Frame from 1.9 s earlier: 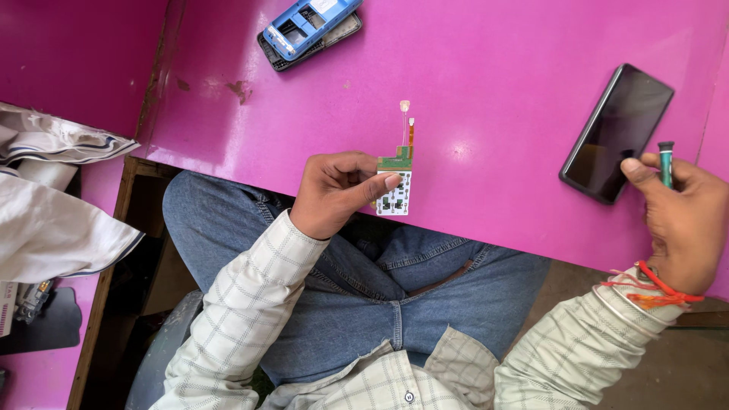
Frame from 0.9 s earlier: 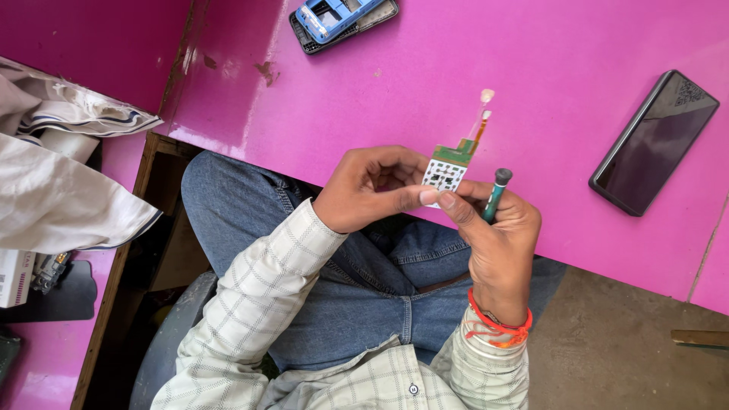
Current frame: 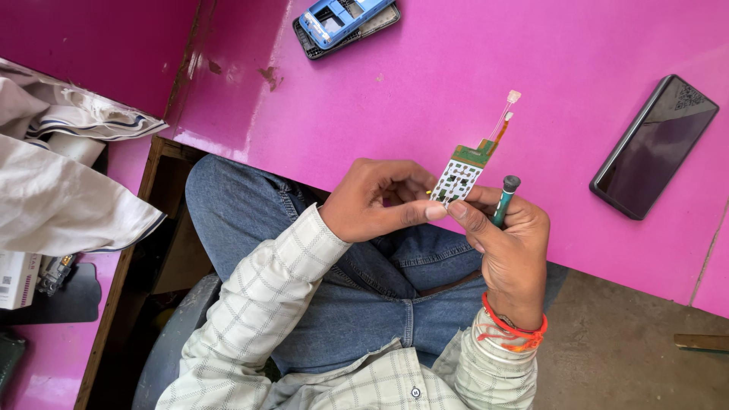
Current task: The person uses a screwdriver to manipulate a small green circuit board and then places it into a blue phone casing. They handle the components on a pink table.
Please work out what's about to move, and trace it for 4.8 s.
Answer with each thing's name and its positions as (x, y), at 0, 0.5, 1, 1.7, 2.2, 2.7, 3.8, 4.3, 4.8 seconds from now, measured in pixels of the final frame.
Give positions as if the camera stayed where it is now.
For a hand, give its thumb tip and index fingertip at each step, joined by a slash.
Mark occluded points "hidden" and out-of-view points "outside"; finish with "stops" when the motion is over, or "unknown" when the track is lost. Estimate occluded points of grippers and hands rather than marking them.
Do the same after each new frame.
small green circuit board: (465, 166) (434, 172) (434, 169) (435, 158) (438, 164) (451, 189) (497, 181) (493, 180) (475, 175)
blue phone casing: (344, 15) (344, 15) (344, 15) (344, 15) (344, 15) (344, 15) outside (355, 18) (436, 136)
teal precision screwdriver: (500, 215) (583, 210) outside stops
white keypad membrane sheet: (456, 184) (429, 195) (430, 193) (435, 179) (437, 184) hidden hidden hidden hidden
left hand: (435, 211)/(432, 198) (423, 189)/(429, 193) (425, 188)/(429, 192) (430, 179)/(435, 175) (434, 188)/(439, 176) (437, 222)/(440, 196) (397, 14)/outside outside (411, 123)/(436, 65)
right hand: (456, 204)/(458, 191) (591, 200)/(603, 161) (597, 200)/(636, 183) (424, 212)/(450, 177) (427, 203)/(452, 172) (439, 206)/(460, 185) (501, 188)/(514, 163) (498, 186)/(510, 163) (462, 186)/(486, 162)

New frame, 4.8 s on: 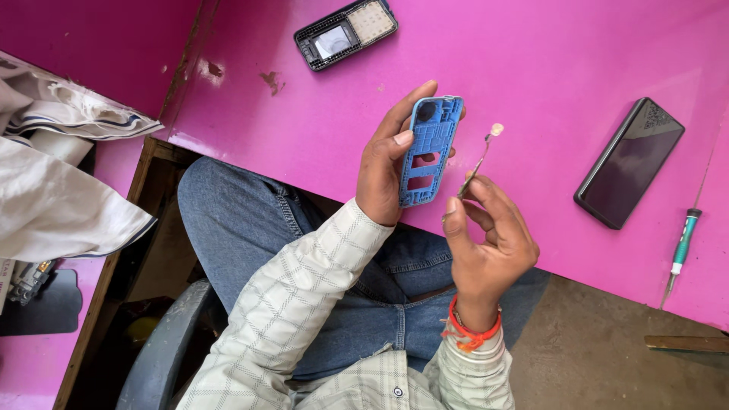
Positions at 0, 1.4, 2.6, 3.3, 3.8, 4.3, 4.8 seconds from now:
small green circuit board: (465, 189) (454, 184) (445, 173) (459, 209) (461, 211) (455, 179) (501, 183)
blue phone casing: (429, 151) (439, 157) (437, 152) (458, 195) (463, 196) (445, 163) (488, 190)
white keypad membrane sheet: hidden (460, 199) (452, 188) (453, 225) (455, 223) (467, 192) (552, 163)
left hand: (406, 138)/(429, 85) (414, 147)/(431, 100) (426, 131)/(419, 100) (473, 182)/(469, 121) (479, 185)/(477, 118) (449, 149)/(419, 111) (481, 197)/(486, 165)
right hand: (453, 200)/(476, 178) (436, 192)/(460, 169) (428, 187)/(453, 157) (500, 164)/(501, 141) (494, 164)/(495, 145) (470, 220)/(495, 183) (541, 176)/(552, 164)

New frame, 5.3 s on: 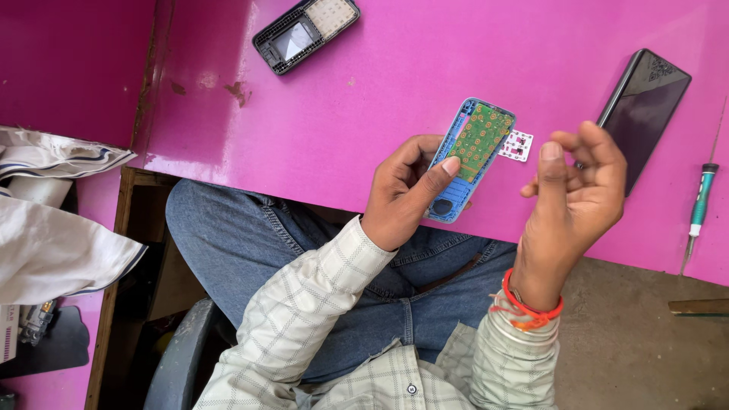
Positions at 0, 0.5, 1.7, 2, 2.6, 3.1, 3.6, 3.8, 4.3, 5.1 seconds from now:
small green circuit board: (478, 139) (460, 146) (451, 160) (456, 157) (453, 153) (462, 146) (450, 153) (448, 151) (446, 161) (449, 160)
blue phone casing: (468, 159) (454, 165) (443, 168) (442, 162) (438, 168) (436, 170) (446, 169) (445, 167) (442, 177) (446, 174)
left hand: (449, 164)/(460, 149) (431, 162)/(448, 138) (437, 169)/(449, 141) (435, 178)/(447, 150) (408, 163)/(426, 128) (408, 161)/(427, 112) (412, 160)/(435, 121) (415, 161)/(432, 123) (429, 162)/(429, 122) (433, 167)/(428, 127)
right hand: (544, 148)/(577, 125) (483, 163)/(515, 133) (484, 172)/(491, 163) (449, 181)/(480, 173) (430, 175)/(470, 155) (438, 170)/(468, 149) (433, 173)/(460, 153) (433, 173)/(456, 146) (507, 152)/(510, 134) (470, 159)/(482, 148)

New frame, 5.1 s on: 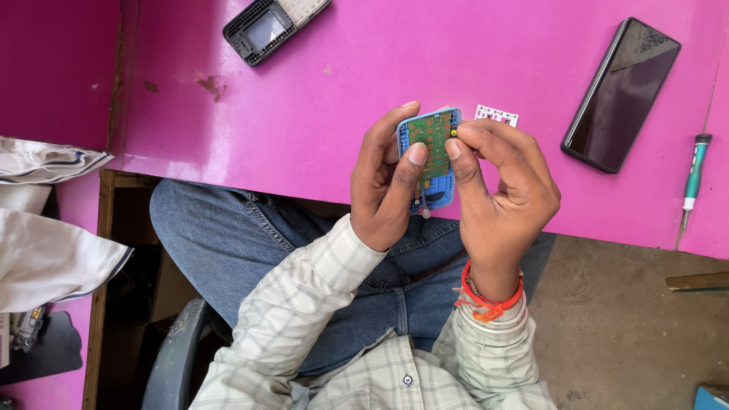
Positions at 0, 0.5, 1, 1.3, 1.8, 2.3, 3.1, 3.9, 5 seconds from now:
small green circuit board: (432, 146) (436, 150) (438, 142) (444, 151) (428, 179) (428, 188) (430, 182) (407, 146) (445, 202)
blue phone casing: (429, 161) (434, 163) (436, 159) (442, 171) (429, 192) (429, 203) (427, 197) (431, 137) (443, 189)
left hand: (416, 154)/(410, 112) (422, 158)/(417, 115) (425, 147)/(426, 100) (429, 176)/(433, 158) (431, 185)/(429, 154) (429, 197)/(432, 165) (428, 178)/(431, 151) (408, 160)/(394, 90) (441, 214)/(465, 150)
right hand: (453, 144)/(465, 131) (468, 140)/(483, 116) (450, 164)/(458, 130) (456, 174)/(457, 144) (441, 202)/(440, 180) (447, 208)/(447, 179) (437, 199)/(449, 174) (515, 179)/(509, 136) (481, 193)/(472, 184)

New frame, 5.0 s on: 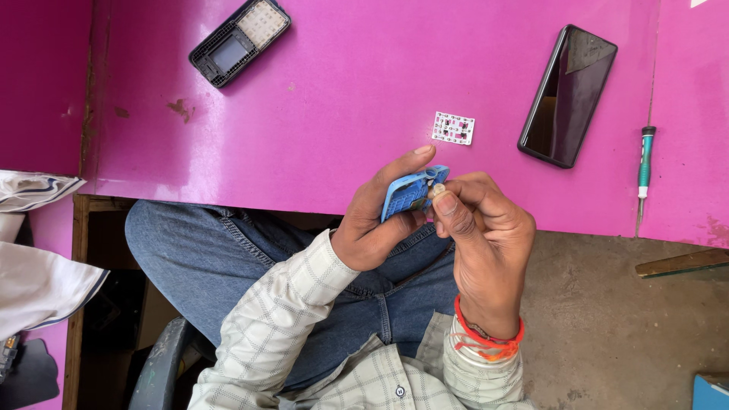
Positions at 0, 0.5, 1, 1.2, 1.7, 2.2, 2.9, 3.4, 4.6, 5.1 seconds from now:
small green circuit board: (415, 208) (417, 219) (411, 231) (410, 233) (407, 236) (405, 237) (404, 236) hidden (391, 235) (391, 235)
blue phone casing: (411, 196) (414, 203) (410, 209) (411, 211) (412, 213) (413, 215) (413, 217) (427, 256) (395, 211) (394, 210)
left hand: (412, 220)/(427, 157) (417, 217)/(432, 165) (424, 207)/(429, 168) (423, 204)/(430, 167) (427, 205)/(431, 169) (423, 204)/(433, 163) (402, 206)/(432, 172) (408, 277)/(443, 239) (388, 165)/(408, 141) (398, 179)/(413, 150)
right hand: (444, 198)/(436, 189) (437, 192)/(450, 183) (439, 193)/(448, 166) (439, 189)/(450, 166) (442, 192)/(446, 167) (443, 191)/(446, 169) (425, 202)/(439, 170) (440, 260)/(457, 230) (624, 183)/(636, 178) (624, 180)/(642, 174)

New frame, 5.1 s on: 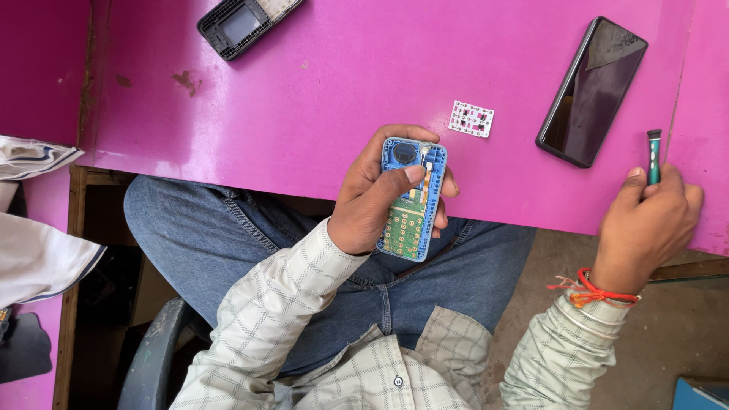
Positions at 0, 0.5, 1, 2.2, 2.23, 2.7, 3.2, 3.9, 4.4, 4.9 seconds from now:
small green circuit board: (406, 224) (404, 226) (412, 221) hidden hidden (417, 221) (412, 223) (373, 181) (365, 175) (360, 177)
blue phone casing: (410, 199) (409, 200) (415, 196) (420, 183) (420, 182) (420, 193) (411, 202) (364, 157) (355, 150) (353, 154)
teal precision screwdriver: (654, 179) (651, 179) (651, 203) (438, 226) (448, 222) (523, 207) (544, 222) (517, 146) (530, 117) (526, 114)
left hand: (417, 167)/(434, 138) (416, 173)/(428, 144) (419, 183)/(425, 129) (431, 178)/(425, 138) (431, 177)/(425, 138) (429, 178)/(426, 140) (425, 179)/(427, 152) (343, 126)/(342, 104) (338, 125)/(332, 103) (355, 116)/(342, 102)
right hand: (638, 181)/(657, 176) (637, 176)/(644, 184) (626, 201)/(674, 188) (423, 205)/(437, 189) (426, 203)/(442, 187) (486, 192)/(517, 181) (503, 204)/(539, 196) (512, 147)/(510, 126) (511, 138)/(518, 115) (491, 139)/(512, 122)

